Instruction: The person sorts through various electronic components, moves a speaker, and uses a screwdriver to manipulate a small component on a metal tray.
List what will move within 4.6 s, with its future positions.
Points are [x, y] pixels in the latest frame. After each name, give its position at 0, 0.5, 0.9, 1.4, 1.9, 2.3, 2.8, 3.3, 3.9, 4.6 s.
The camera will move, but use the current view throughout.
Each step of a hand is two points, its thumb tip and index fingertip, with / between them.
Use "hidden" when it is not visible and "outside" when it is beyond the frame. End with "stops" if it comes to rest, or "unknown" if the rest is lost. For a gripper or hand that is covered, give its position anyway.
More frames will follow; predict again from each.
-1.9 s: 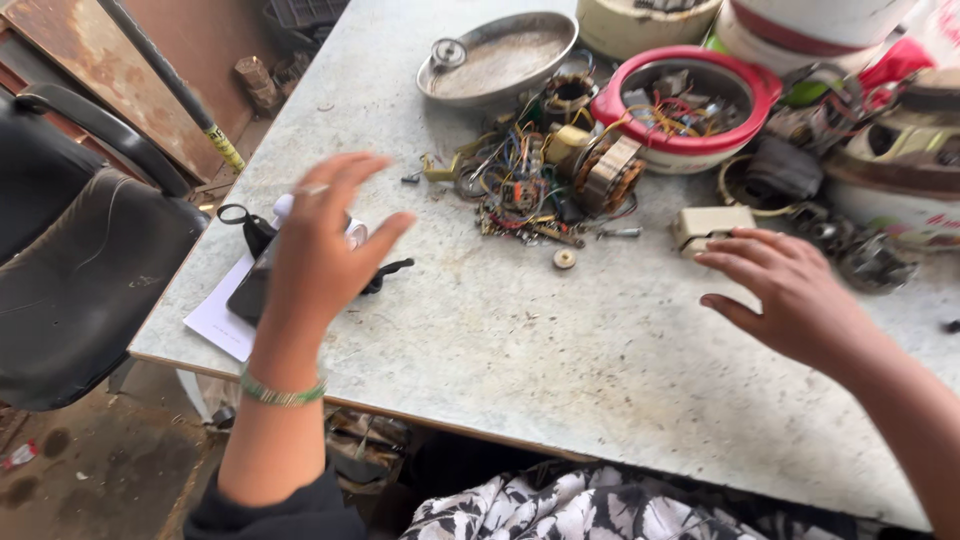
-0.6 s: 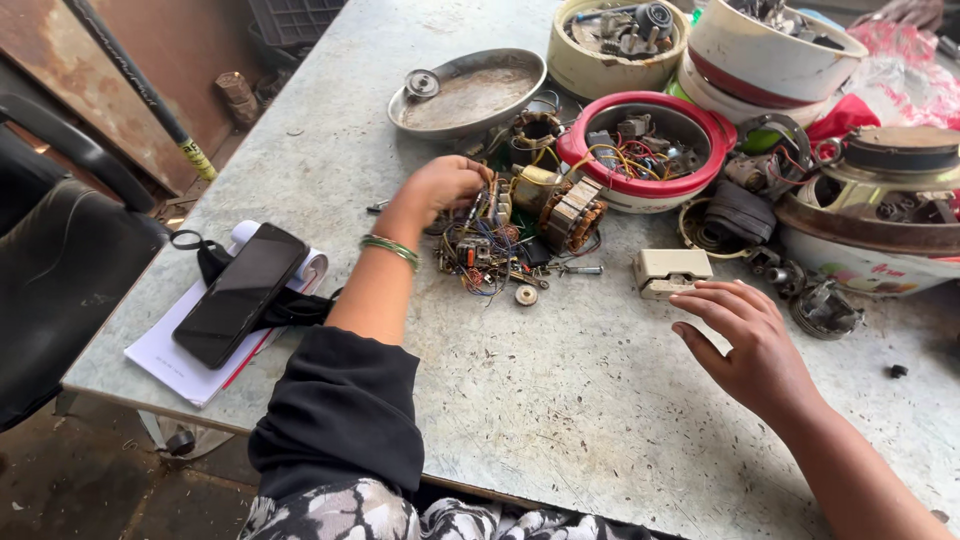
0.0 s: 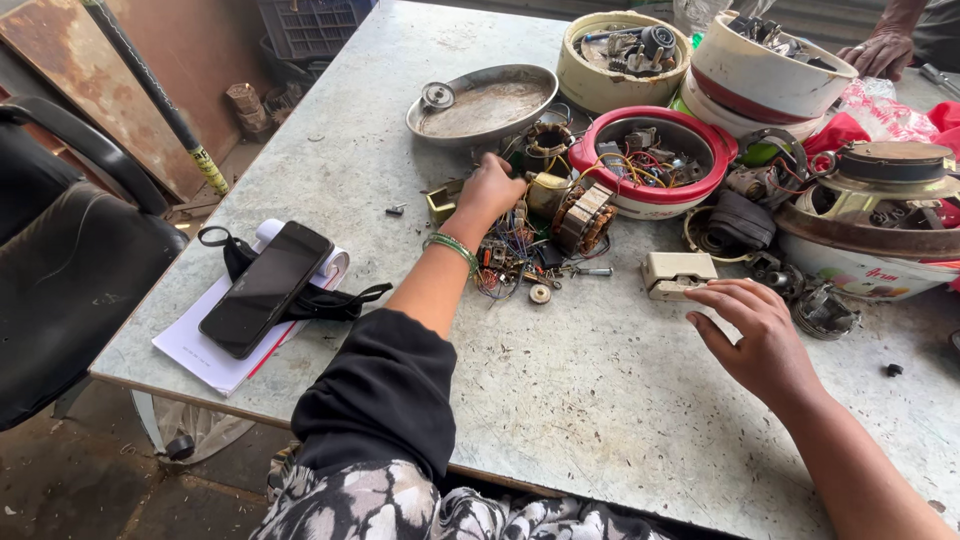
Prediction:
large green-handled screwdriver: hidden [514, 136] [657, 275] [701, 260] [709, 219] [720, 285] outside hidden hidden hidden
thin green-handled screwdriver: hidden hidden hidden hidden [697, 224] [753, 336] outside [886, 391] [648, 318] [696, 332]
left hand: [520, 182]/[499, 169] [517, 167]/[508, 151] [641, 281]/[639, 269] [531, 213]/[534, 213] [682, 225]/[695, 208] [736, 350]/[757, 344] [623, 157]/[642, 136] [615, 236]/[627, 202] [635, 307]/[654, 292] [508, 250]/[481, 229]
right hand: [692, 319]/[690, 293] [699, 310]/[699, 284] [650, 313]/[676, 262] [741, 266]/[765, 250] [759, 260]/[746, 259] [763, 316]/[773, 302] outside unknown

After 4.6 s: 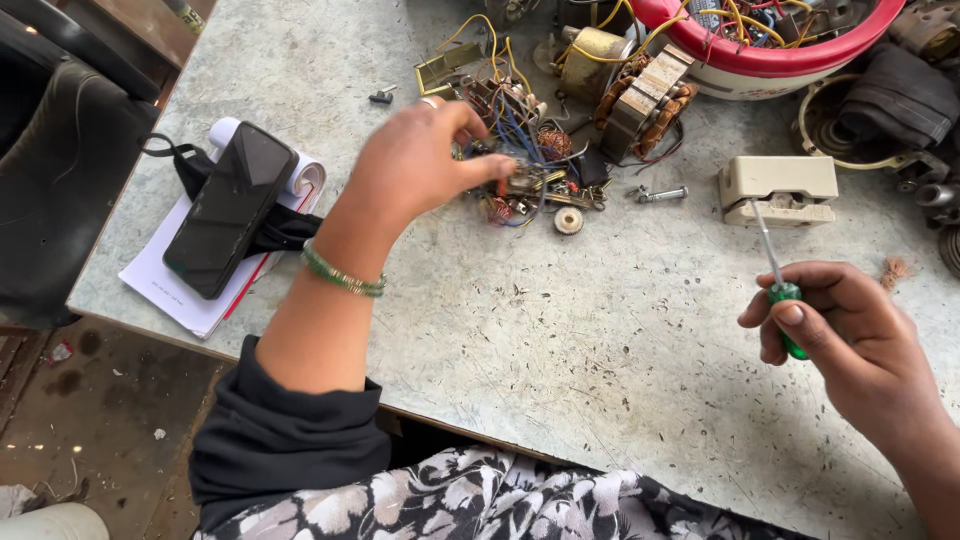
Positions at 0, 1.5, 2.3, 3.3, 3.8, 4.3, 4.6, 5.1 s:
thin green-handled screwdriver: [780, 288] [782, 279] [769, 346] outside outside outside hidden hidden
push-button switch assembly with wires: [502, 120] [525, 118] [700, 314] [952, 257] [943, 221] stops
grey block component with orange tab: [518, 180] hidden [603, 238] stops
yellow metal bracket: [449, 71] [449, 71] [449, 71] [462, 73] [508, 112] [570, 165] stops
left hand: [515, 173]/[479, 141] [499, 129]/[509, 99] [665, 322]/[672, 310] [484, 90]/[452, 47] [646, 219]/[600, 160] [452, 44]/[403, 19] [570, 144]/[538, 88] outside
right hand: [788, 309]/[768, 287] [781, 306]/[776, 285] [715, 355]/[710, 315] [954, 264]/outside outside outside outside [883, 277]/[893, 238]

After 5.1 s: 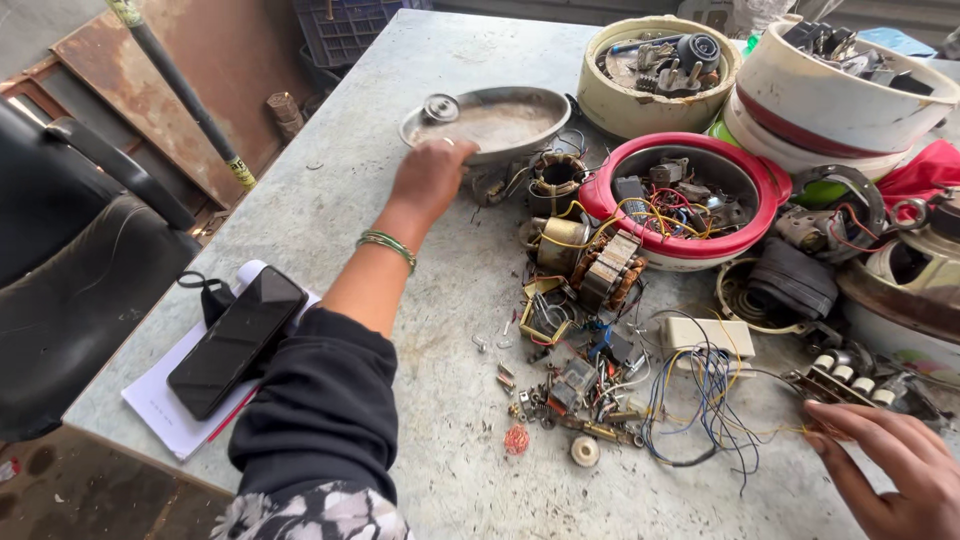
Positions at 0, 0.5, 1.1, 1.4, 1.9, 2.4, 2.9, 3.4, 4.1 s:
round metal tray: [487, 123] [343, 141] [377, 231] stops
rusty speaker frame with magnet: [918, 285] [918, 285] [918, 285] [918, 285] [918, 285] outside [930, 254] outside outside
small round metal disc: [441, 108] [299, 112] [384, 193] stops
small square transformer: hidden hidden hidden hidden [452, 282] [483, 276] stops
left hand: [454, 153]/[472, 145] [308, 192]/[332, 182] [349, 307]/[365, 268] [426, 216]/[420, 198] [462, 297]/[452, 249] outside/[708, 521] [649, 539]/[673, 487] [650, 533]/[670, 482] outside/[676, 517]
right hand: [812, 438]/[811, 403] [809, 448]/[815, 429] [799, 435]/[797, 407] [770, 425]/[765, 396] outside outside [895, 230]/outside outside outside

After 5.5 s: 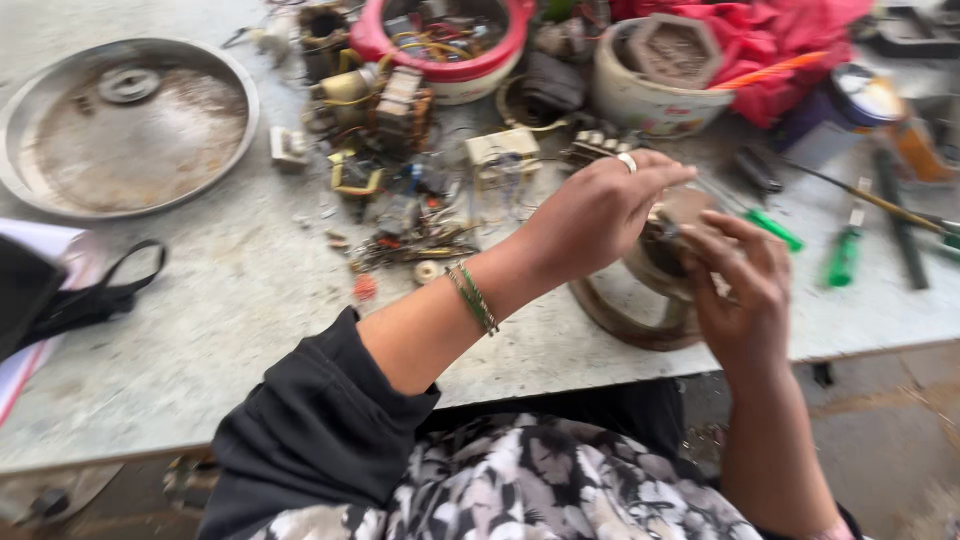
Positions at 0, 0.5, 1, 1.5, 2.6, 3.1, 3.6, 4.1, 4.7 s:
grey block component with orange tab: [405, 208] [405, 208] [405, 208] [405, 208] [405, 208] [405, 208] [405, 208] [375, 194] [257, 205]
left hand: [646, 210]/[682, 182] [494, 196]/[511, 173] [307, 217]/[309, 203] [361, 205]/[356, 206] [340, 229]/[339, 218] [342, 227]/[331, 227] [498, 286]/[488, 246] [357, 195]/[349, 163] [357, 249]/[362, 227]
right hand: [685, 257]/[691, 227] [716, 252]/[712, 240] unknown

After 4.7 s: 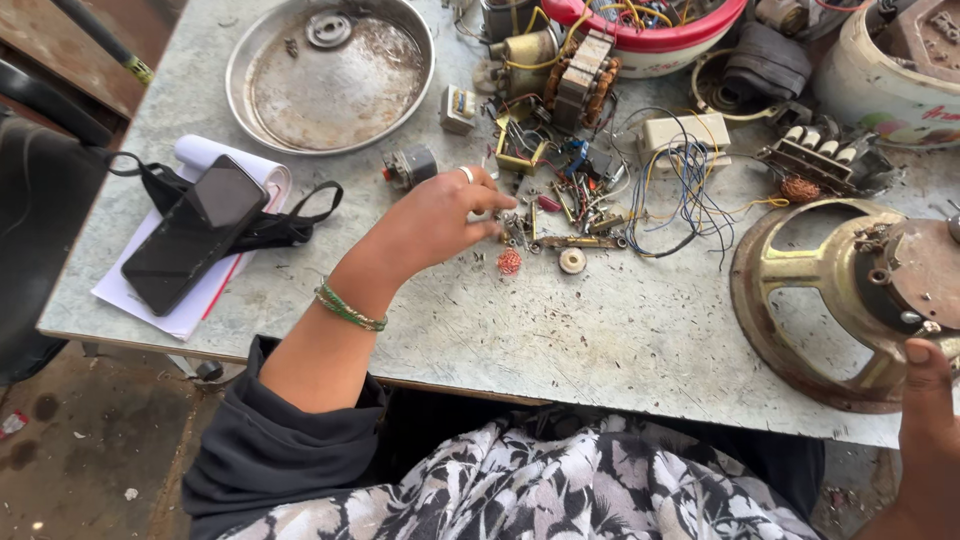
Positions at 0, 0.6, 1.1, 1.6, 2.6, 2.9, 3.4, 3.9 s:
small metal clip: hidden hidden hidden hidden hidden hidden [628, 344] outside
left hand: [498, 231]/[507, 208] [625, 345]/[647, 311] [664, 332]/[694, 294] [721, 358]/[769, 313] [518, 254]/[511, 239] [509, 225]/[501, 222] [611, 340]/[610, 315] [555, 343]/[556, 298]
right hand: [911, 387]/[911, 389] [653, 365]/[661, 346] [867, 324]/[876, 324] [782, 360]/[790, 354] unknown

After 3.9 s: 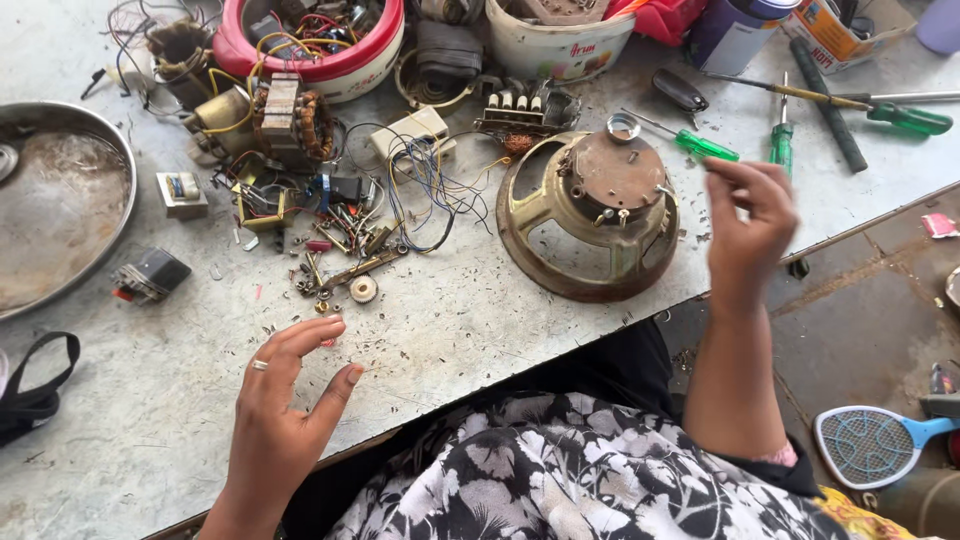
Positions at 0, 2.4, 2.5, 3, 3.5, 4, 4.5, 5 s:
round metal tray: [27, 207] outside outside [189, 134] [397, 32] [124, 146] [358, 288] [378, 287]
small round metal disc: [5, 160] [81, 149] [85, 145] [306, 188] [363, 226] [363, 226] hidden hidden
small metal clip: [702, 160] hidden [672, 186] [663, 182] [669, 170] [755, 128] [399, 207] [381, 256]
left hand: [362, 369]/[338, 328] outside outside outside [309, 66]/[307, 45] outside [191, 269]/[184, 225] [220, 280]/[211, 242]

